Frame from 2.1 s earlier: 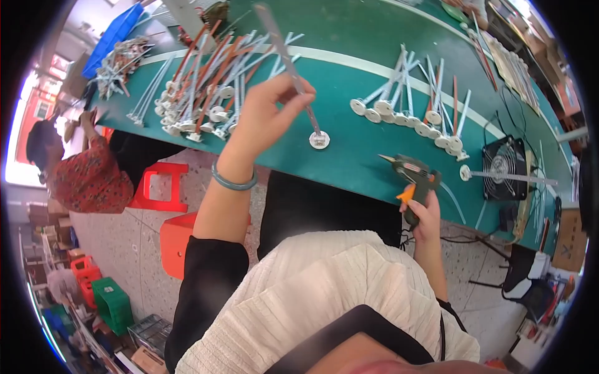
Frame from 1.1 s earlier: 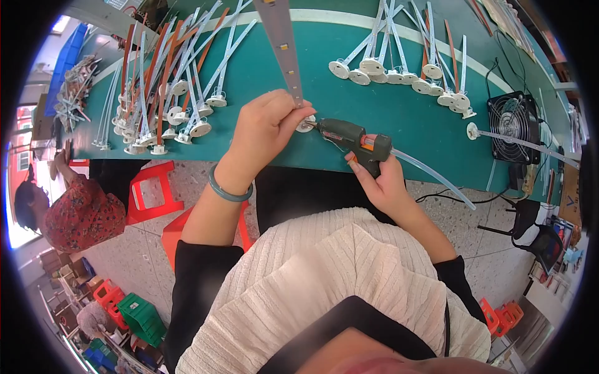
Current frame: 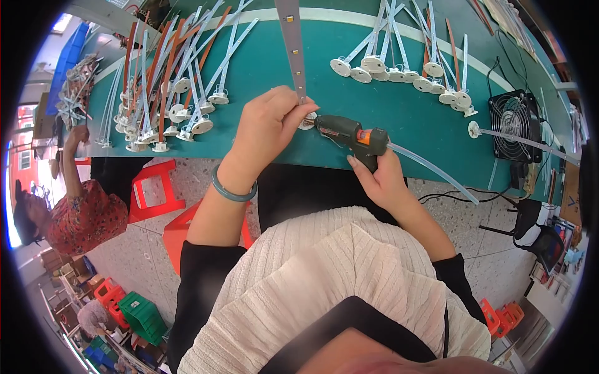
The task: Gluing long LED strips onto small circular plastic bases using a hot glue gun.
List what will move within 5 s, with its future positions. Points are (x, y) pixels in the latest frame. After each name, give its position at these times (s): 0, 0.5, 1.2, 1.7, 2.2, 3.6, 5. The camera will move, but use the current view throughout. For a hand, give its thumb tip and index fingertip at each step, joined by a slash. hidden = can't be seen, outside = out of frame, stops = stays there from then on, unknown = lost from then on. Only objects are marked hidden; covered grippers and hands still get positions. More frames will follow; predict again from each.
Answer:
dark green hot glue gun: (358, 138) (367, 124) (371, 125) (373, 122) (368, 133) (482, 195) (422, 150)
LED strip on round base: (295, 54) (317, 47) (304, 45) (302, 43) (303, 43) (523, 118) (514, 125)
left hand: (308, 106)/(305, 102) (313, 106)/(309, 102) (314, 105)/(320, 98) (314, 104)/(320, 99) (311, 101)/(320, 98) (472, 126)/(466, 117) (168, 62)/(167, 71)
right hand: (353, 158)/(358, 143) (363, 149)/(366, 124) (365, 151)/(369, 128) (367, 148)/(372, 124) (363, 158)/(368, 142) (469, 208)/(475, 188) (411, 174)/(416, 147)

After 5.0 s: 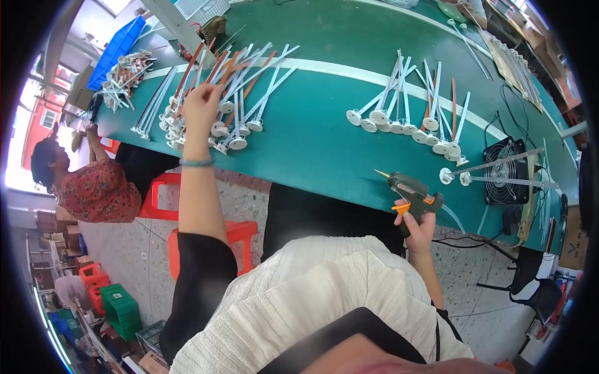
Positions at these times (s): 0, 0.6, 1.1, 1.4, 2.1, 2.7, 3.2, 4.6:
dark green hot glue gun: (416, 194) (417, 196) (416, 185) (396, 187) (376, 174) stops
LED strip on round base: (227, 75) (188, 80) (313, 99) (307, 111) (339, 95) (336, 93) (336, 90) (353, 93)
left hand: (220, 85)/(216, 91) (199, 86)/(197, 84) (335, 135)/(331, 128) (329, 144)/(333, 141) (338, 143)/(341, 140) (338, 144)/(340, 142) (340, 145)/(336, 143) (343, 143)/(348, 143)
right hand: (404, 214)/(411, 191) (406, 214)/(413, 192) (411, 206)/(416, 187) (390, 206)/(398, 187) (370, 193)/(375, 176) stops

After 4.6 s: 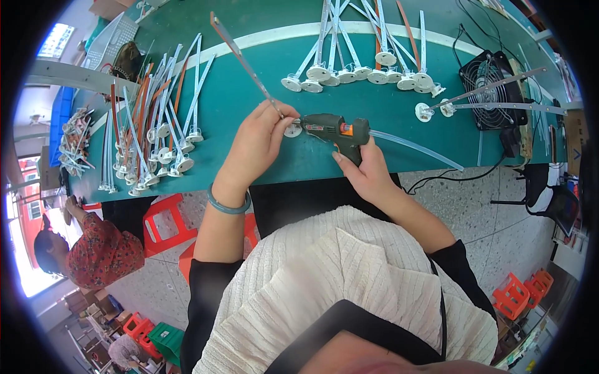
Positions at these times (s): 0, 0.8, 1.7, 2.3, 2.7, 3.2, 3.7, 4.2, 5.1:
dark green hot glue gun: (340, 132) (342, 141) (451, 168) (440, 154) (419, 152) (405, 153) (366, 134) (363, 131) (370, 127)
LED strip on round base: (250, 71) (250, 69) (448, 62) (457, 72) stops
LED strip on round base: hidden hidden hidden hidden hidden (214, 107) (303, 52) (306, 54) (285, 55)
left hand: (288, 118)/(293, 116) (288, 118)/(291, 115) (418, 100)/(411, 96) (375, 106)/(371, 70) (180, 126)/(169, 125) (276, 119)/(284, 113) (315, 102)/(318, 95) (317, 103)/(317, 97) (309, 108)/(314, 107)
right hand: (338, 156)/(344, 138) (339, 165)/(342, 143) (440, 186)/(442, 162) (432, 179)/(433, 156) (413, 177)/(411, 152) (398, 176)/(396, 151) (362, 157)/(364, 135) (358, 153)/(364, 136) (365, 151)/(367, 125)

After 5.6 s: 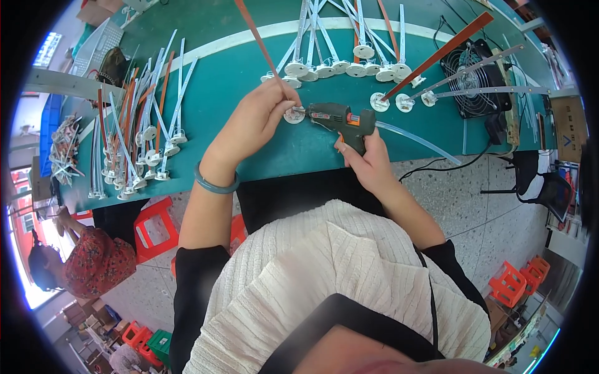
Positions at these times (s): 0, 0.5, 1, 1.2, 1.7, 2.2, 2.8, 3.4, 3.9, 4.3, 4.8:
dark green hot glue gun: (345, 122) (349, 121) (349, 122) (349, 123) (348, 132) (386, 138) (426, 149) (438, 149) (438, 152) (444, 155) (431, 167)
LED strip on round base: (262, 49) (257, 53) (256, 52) (255, 52) (263, 52) (243, 50) (394, 31) (397, 42) stops
right hand: (341, 144)/(346, 127) (342, 144)/(348, 129) (340, 145)/(346, 131) (341, 146)/(348, 131) (342, 152)/(342, 143) (373, 160)/(370, 135) (411, 170)/(409, 145) (425, 169)/(420, 144) (425, 172)/(420, 149) (435, 173)/(427, 151) (394, 171)/(389, 146)

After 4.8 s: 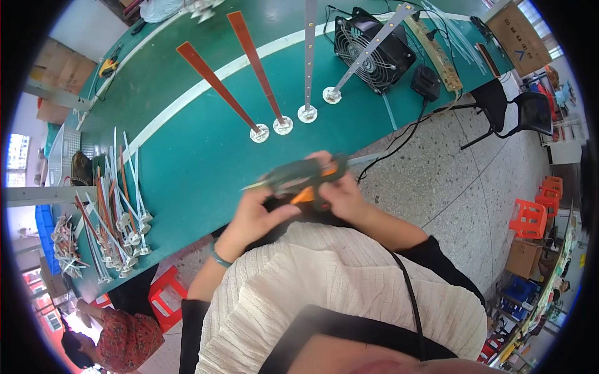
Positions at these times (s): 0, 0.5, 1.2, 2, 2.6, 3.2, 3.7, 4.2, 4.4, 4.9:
dark green hot glue gun: (304, 177) (178, 190) (179, 201) stops
LED strip on round base: (309, 54) (309, 54) (309, 54) (304, 41) (289, 24) (276, 33) stops
LED strip on round base: (257, 67) (257, 67) (257, 67) (257, 67) (257, 67) (257, 67) (230, 53) (182, 108) (176, 138) (193, 162)
LED strip on round base: (220, 89) (220, 89) (220, 89) (206, 75) (209, 49) stops
LED strip on round base: (370, 50) (370, 50) (370, 50) (325, 46) (314, 20) (321, 24) (306, 16) (296, 17) stops
left hand: (295, 208)/(290, 189) (190, 196)/(199, 190) (182, 216)/(174, 209) (237, 84)/(237, 74) (232, 63)/(231, 53) (280, 125)/(263, 97) (259, 86)/(256, 84) (246, 126)/(249, 118) (228, 141)/(231, 132) (186, 160)/(195, 165)
right hand: (318, 182)/(308, 160) (322, 260)/(299, 243) (395, 102)/(404, 67) (295, 59)/(293, 53) (287, 38)/(290, 33) (301, 51)/(302, 43) (299, 48)/(299, 29) (268, 149)/(269, 136) (268, 166)/(272, 158) (279, 163)/(281, 159)

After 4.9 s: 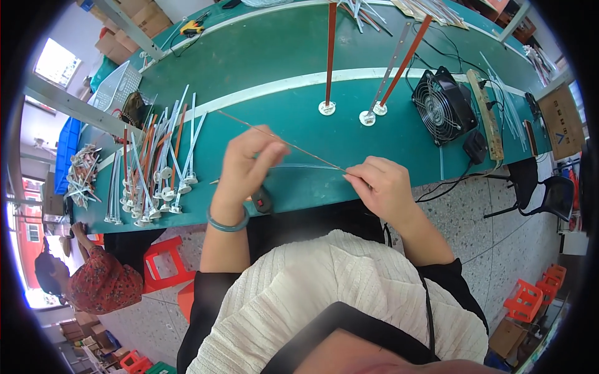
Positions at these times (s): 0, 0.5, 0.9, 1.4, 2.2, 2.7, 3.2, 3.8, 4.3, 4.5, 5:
LED strip on round base: (290, 145) (294, 160) (294, 161) (370, 124) (417, 70) (425, 99) (348, 150) (315, 88) (324, 75) (329, 72) (336, 60)
black square fan: (445, 106) (445, 106) (445, 106) (445, 106) (445, 106) (444, 108) (440, 98) (434, 89) (431, 88) stops
left hand: (272, 141)/(277, 149) (222, 159)/(213, 134) (313, 165)/(319, 158) (286, 173)/(286, 172) (243, 165)/(243, 161) (251, 161)/(250, 147) (363, 159)/(362, 137) (344, 94)/(339, 96) (351, 82)/(345, 81) (353, 77)/(346, 76) (360, 69)/(350, 64)
right hand: (350, 175)/(354, 172) (361, 174)/(361, 168) (351, 183)/(354, 174) (391, 172)/(396, 172) (394, 101)/(401, 98) (442, 132)/(473, 120) (432, 117)/(454, 120) (432, 108)/(452, 104) (427, 109)/(449, 107) (429, 113)/(451, 109) (423, 115)/(449, 110)

